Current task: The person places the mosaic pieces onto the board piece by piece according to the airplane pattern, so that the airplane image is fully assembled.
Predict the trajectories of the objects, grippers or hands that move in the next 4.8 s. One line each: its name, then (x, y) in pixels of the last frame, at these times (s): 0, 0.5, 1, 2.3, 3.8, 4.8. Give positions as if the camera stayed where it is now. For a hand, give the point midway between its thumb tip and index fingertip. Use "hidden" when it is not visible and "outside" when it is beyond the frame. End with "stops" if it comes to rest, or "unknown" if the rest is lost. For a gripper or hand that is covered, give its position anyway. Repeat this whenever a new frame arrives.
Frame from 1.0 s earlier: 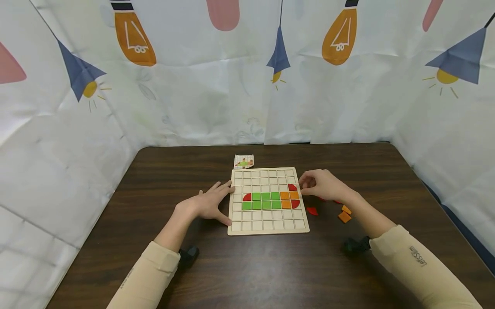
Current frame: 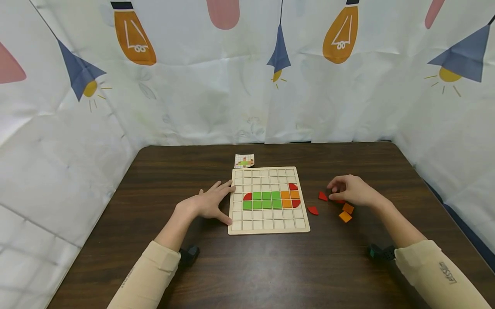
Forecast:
red quarter-circle mosaic piece: (323, 197) (322, 195) (320, 196) (312, 189) (277, 196) (253, 201)
right hand: (323, 196) (316, 198) (315, 195) (307, 192) (270, 197) (246, 203)

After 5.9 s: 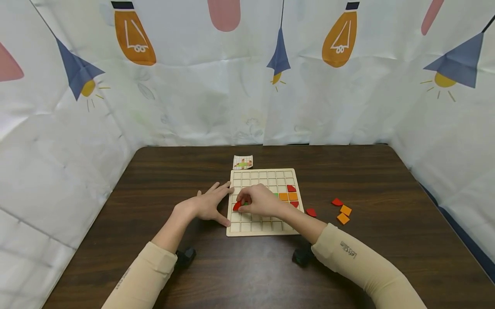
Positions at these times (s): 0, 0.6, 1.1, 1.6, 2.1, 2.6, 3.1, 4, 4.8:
right hand: (230, 209) (228, 210) (231, 208) (254, 203) (280, 196) (306, 194) (329, 196) (341, 211) (340, 208)

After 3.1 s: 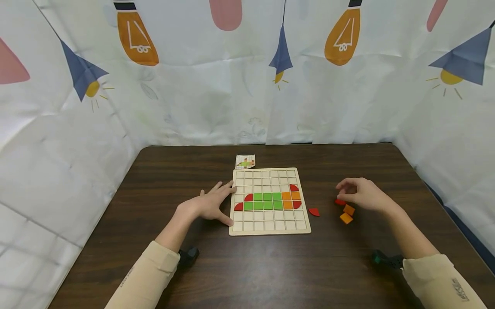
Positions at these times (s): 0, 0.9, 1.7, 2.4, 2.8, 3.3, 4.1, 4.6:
orange square mosaic piece: (349, 209) (349, 209) (347, 204) (346, 202) (345, 200) (328, 194) (290, 188) (277, 188)
right hand: (332, 196) (345, 211) (343, 208) (343, 206) (341, 202) (323, 196) (286, 190) (272, 191)

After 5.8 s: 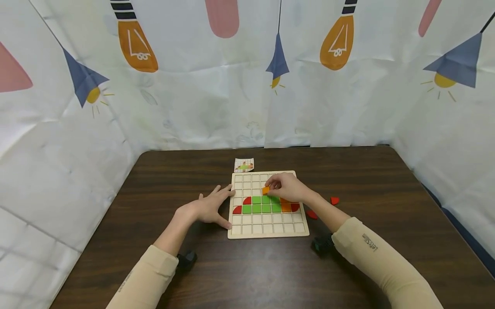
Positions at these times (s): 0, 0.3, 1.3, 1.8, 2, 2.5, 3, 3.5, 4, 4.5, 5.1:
right hand: (259, 192) (259, 193) (275, 187) (301, 186) (308, 189) (324, 197) stops

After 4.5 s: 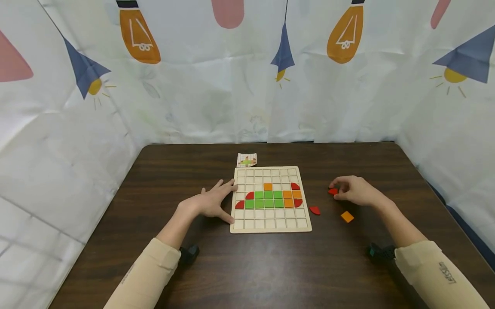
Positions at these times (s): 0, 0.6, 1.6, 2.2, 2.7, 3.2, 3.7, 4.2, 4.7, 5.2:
red quarter-circle mosaic piece: (333, 191) (333, 191) (320, 185) (308, 183) (298, 181) (286, 180) (273, 178) (269, 178) stops
right hand: (326, 195) (329, 194) (316, 187) (303, 185) (293, 184) (279, 182) (266, 180) (262, 179) (260, 179) (265, 178)

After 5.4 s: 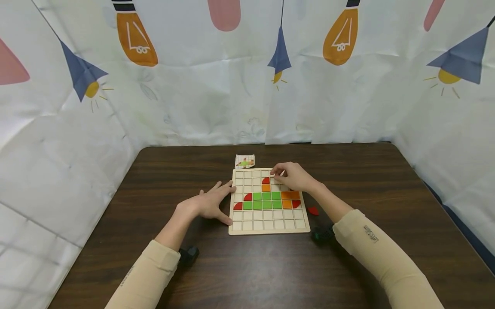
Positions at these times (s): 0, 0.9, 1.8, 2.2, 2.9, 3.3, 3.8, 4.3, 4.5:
right hand: (266, 178) (296, 190) (328, 206) (338, 213) (344, 220) (344, 224) (341, 220) stops

